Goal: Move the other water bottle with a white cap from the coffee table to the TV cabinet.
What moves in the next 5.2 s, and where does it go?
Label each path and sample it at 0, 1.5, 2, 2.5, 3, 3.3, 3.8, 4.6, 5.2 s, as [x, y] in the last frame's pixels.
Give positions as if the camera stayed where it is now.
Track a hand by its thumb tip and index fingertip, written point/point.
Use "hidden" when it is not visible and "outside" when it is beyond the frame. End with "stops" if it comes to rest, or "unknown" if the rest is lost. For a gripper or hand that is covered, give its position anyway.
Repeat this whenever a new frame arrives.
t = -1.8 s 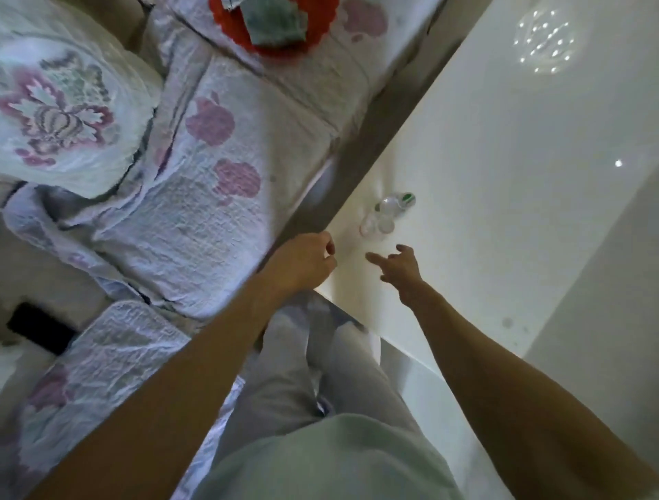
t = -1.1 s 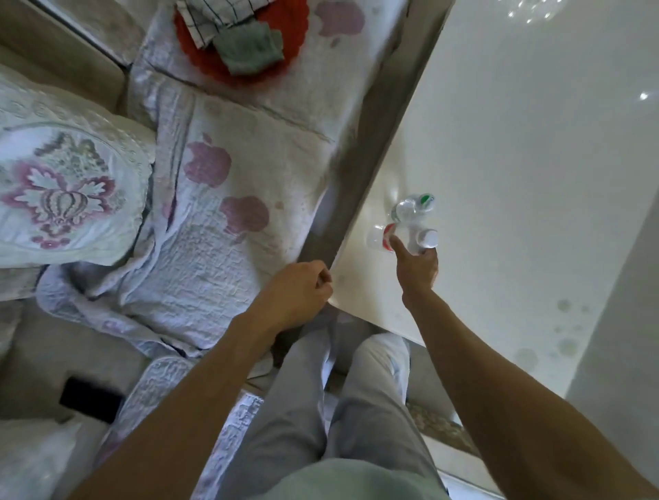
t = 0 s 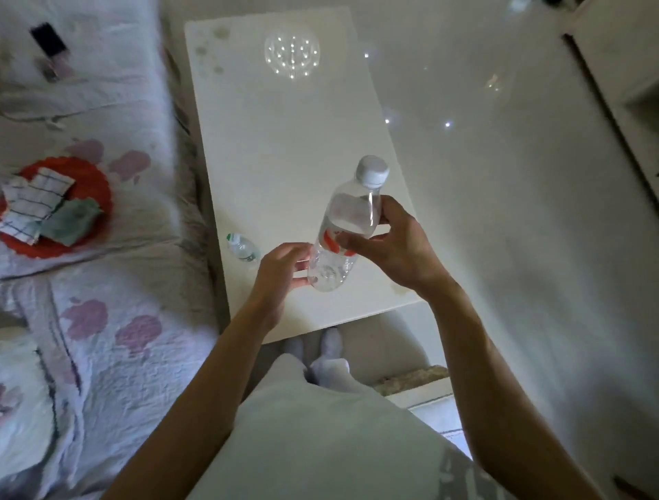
clear bottle with white cap and red label: [347, 224] outside outside outside outside outside outside outside outside
left hand: [307, 249]/[312, 248] outside outside outside outside outside outside outside outside
right hand: [337, 235]/[357, 209] outside outside outside outside outside outside outside outside

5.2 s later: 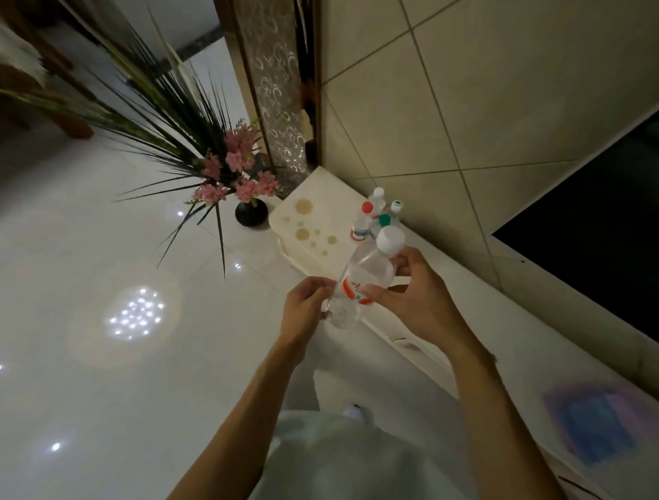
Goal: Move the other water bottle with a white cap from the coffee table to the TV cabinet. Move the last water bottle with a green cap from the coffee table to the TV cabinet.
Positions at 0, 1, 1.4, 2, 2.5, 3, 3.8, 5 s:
clear bottle with white cap and red label: [364, 276] [347, 233] [351, 233] [354, 231] [354, 231] [354, 231] hidden hidden
left hand: [331, 289]/[338, 286] [333, 234]/[336, 237] [337, 233]/[341, 236] [329, 215]/[333, 219] [345, 200]/[344, 205] [393, 283]/[395, 283] outside unknown
right hand: [361, 286]/[384, 249] [338, 236]/[358, 226] [343, 238]/[363, 228] [365, 230]/[378, 221] [401, 244]/[405, 245] [403, 358]/[403, 361] outside unknown

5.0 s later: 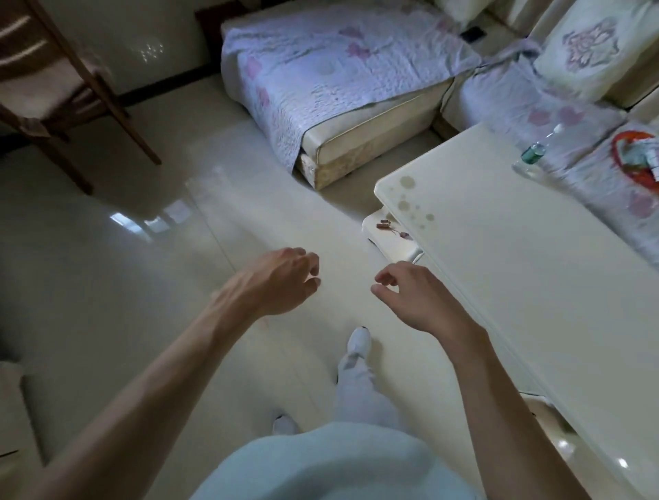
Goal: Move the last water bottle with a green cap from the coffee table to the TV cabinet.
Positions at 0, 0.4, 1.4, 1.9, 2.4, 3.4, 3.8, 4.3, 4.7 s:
clear bottle with green-and-white cap and green label: [539, 148] [539, 148] [539, 148] [539, 148] [539, 148] [542, 149] [555, 120] [576, 68] [573, 64]
left hand: [320, 273]/[315, 269] [370, 148]/[363, 150] outside outside [523, 7]/[518, 15] [554, 83]/[546, 89] [560, 73]/[556, 82] [555, 59]/[568, 69] [562, 56]/[572, 69]
right hand: [374, 284]/[376, 280] [403, 146]/[401, 154] [410, 7]/[412, 16] outside [544, 36]/[542, 46] [540, 131]/[552, 150] [560, 101]/[566, 119] [600, 20]/[612, 44] [597, 9]/[602, 39]

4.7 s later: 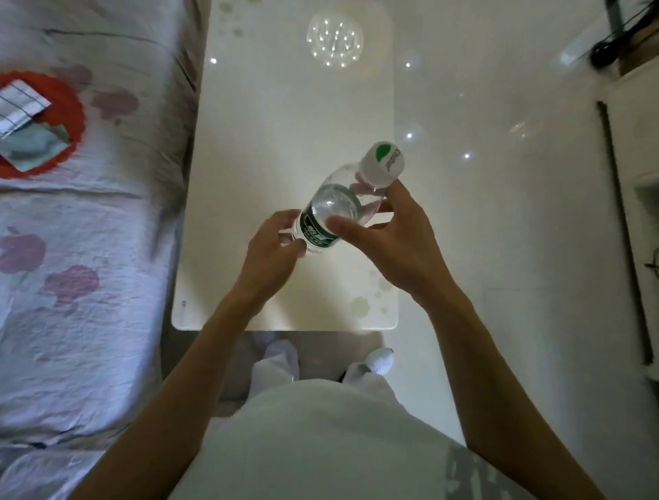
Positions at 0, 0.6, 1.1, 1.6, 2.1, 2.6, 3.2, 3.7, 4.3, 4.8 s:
clear bottle with green-and-white cap and green label: [342, 203] outside outside outside outside outside outside outside outside outside
left hand: [302, 237]/[303, 212] outside/[643, 275] outside outside outside outside outside outside outside outside
right hand: [329, 217]/[361, 173] outside outside outside outside outside outside outside outside outside

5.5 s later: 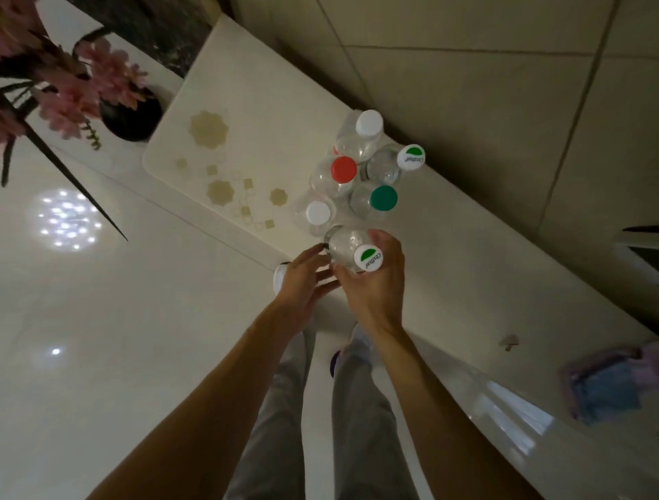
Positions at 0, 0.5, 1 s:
clear bottle with green-and-white cap and green label: [351, 248] [352, 232] [351, 232]
left hand: [329, 260]/[329, 246] [324, 248]/[334, 239] [312, 252]/[329, 245]
right hand: [328, 261]/[369, 232] [336, 246]/[372, 222] [370, 253]/[390, 233]

